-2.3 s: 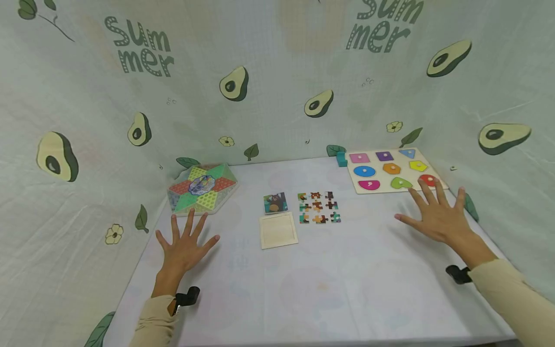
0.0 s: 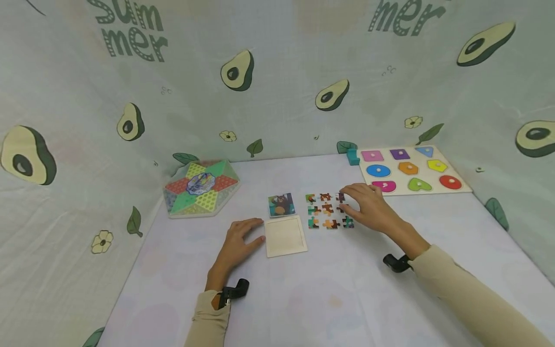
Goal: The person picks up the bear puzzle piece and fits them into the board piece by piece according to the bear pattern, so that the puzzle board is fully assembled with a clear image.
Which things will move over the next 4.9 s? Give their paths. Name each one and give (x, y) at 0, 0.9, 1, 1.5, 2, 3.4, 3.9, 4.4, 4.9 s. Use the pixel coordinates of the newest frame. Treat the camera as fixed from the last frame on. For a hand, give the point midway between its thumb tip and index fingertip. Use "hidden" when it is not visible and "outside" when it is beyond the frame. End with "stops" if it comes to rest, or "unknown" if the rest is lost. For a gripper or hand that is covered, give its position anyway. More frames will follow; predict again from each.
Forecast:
green and brown jigsaw piece: (310, 198) (310, 198) (310, 198) (310, 198) (309, 198) (303, 208) (295, 216) (289, 219) (283, 221)
right hand: (344, 201) (324, 197) (322, 196) (316, 195) (313, 200) (308, 211) (300, 219) (292, 222) (286, 223)

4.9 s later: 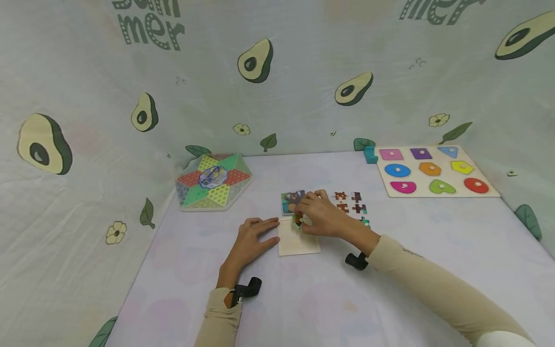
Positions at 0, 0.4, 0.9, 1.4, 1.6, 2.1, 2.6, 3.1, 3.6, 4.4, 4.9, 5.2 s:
green and brown jigsaw piece: (297, 220) (294, 220) (291, 222) (286, 224) stops
right hand: (301, 223) (296, 223) (293, 226) (291, 227) (289, 228) (288, 229) (292, 221) (308, 214) (325, 209) (339, 203) (343, 199) (344, 197)

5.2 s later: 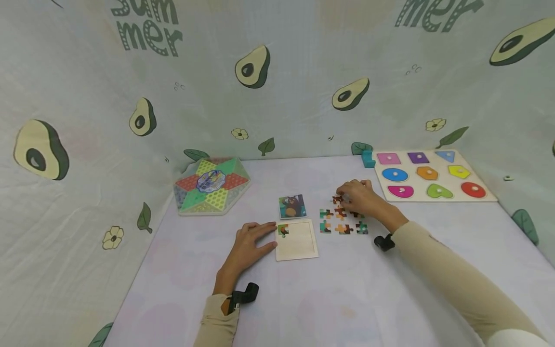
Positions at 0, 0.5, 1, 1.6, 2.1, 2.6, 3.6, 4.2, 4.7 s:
reddish-brown bear face jigsaw piece: (338, 200) (336, 198) (337, 196) (338, 194) (335, 197) (332, 201) (321, 209) (315, 213) (311, 217)
right hand: (342, 201) (340, 199) (341, 198) (341, 197) (338, 200) (335, 205) (325, 212) (318, 215) (314, 219)

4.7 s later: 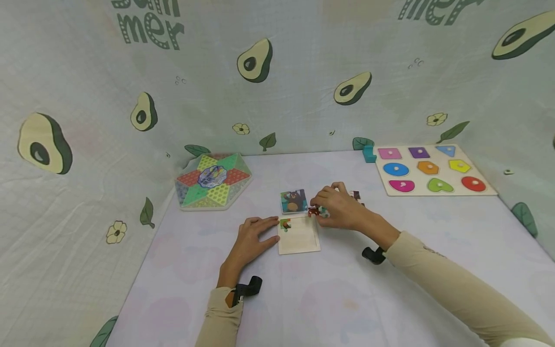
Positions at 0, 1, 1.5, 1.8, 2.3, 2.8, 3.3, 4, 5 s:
reddish-brown bear face jigsaw piece: (314, 211) (306, 216) (302, 216) (301, 217) (298, 219) (296, 219) stops
right hand: (317, 213) (308, 219) (305, 219) (303, 220) (300, 221) (298, 222) stops

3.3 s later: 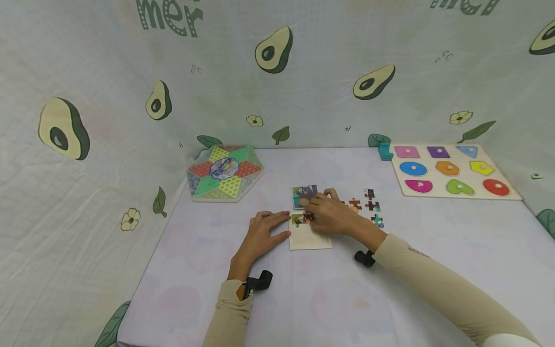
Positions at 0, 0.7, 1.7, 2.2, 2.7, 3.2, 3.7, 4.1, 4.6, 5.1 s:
left hand: (292, 226) (291, 225) (291, 225) (293, 226) (304, 225) (308, 229) stops
right hand: (310, 220) (309, 222) (311, 222) (313, 219) (342, 206) (370, 195) (378, 194) stops

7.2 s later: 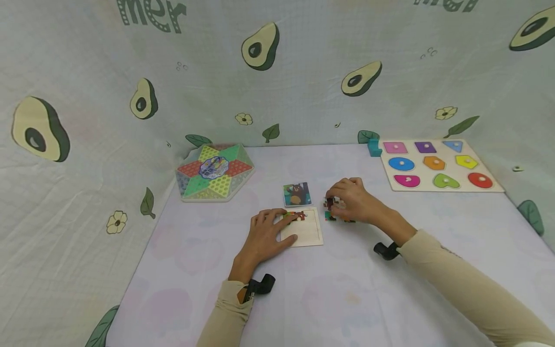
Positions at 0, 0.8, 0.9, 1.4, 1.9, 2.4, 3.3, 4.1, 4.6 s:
dark purple-brown jigsaw piece: (330, 202) (320, 207) (319, 208) (313, 211) stops
left hand: (298, 227) (298, 227) (298, 227) (298, 227) (297, 226) (296, 224) (309, 224) (305, 223) (297, 227)
right hand: (331, 205) (323, 210) (322, 211) (315, 213) (313, 216) (312, 219) (326, 205) (338, 203) (336, 206)

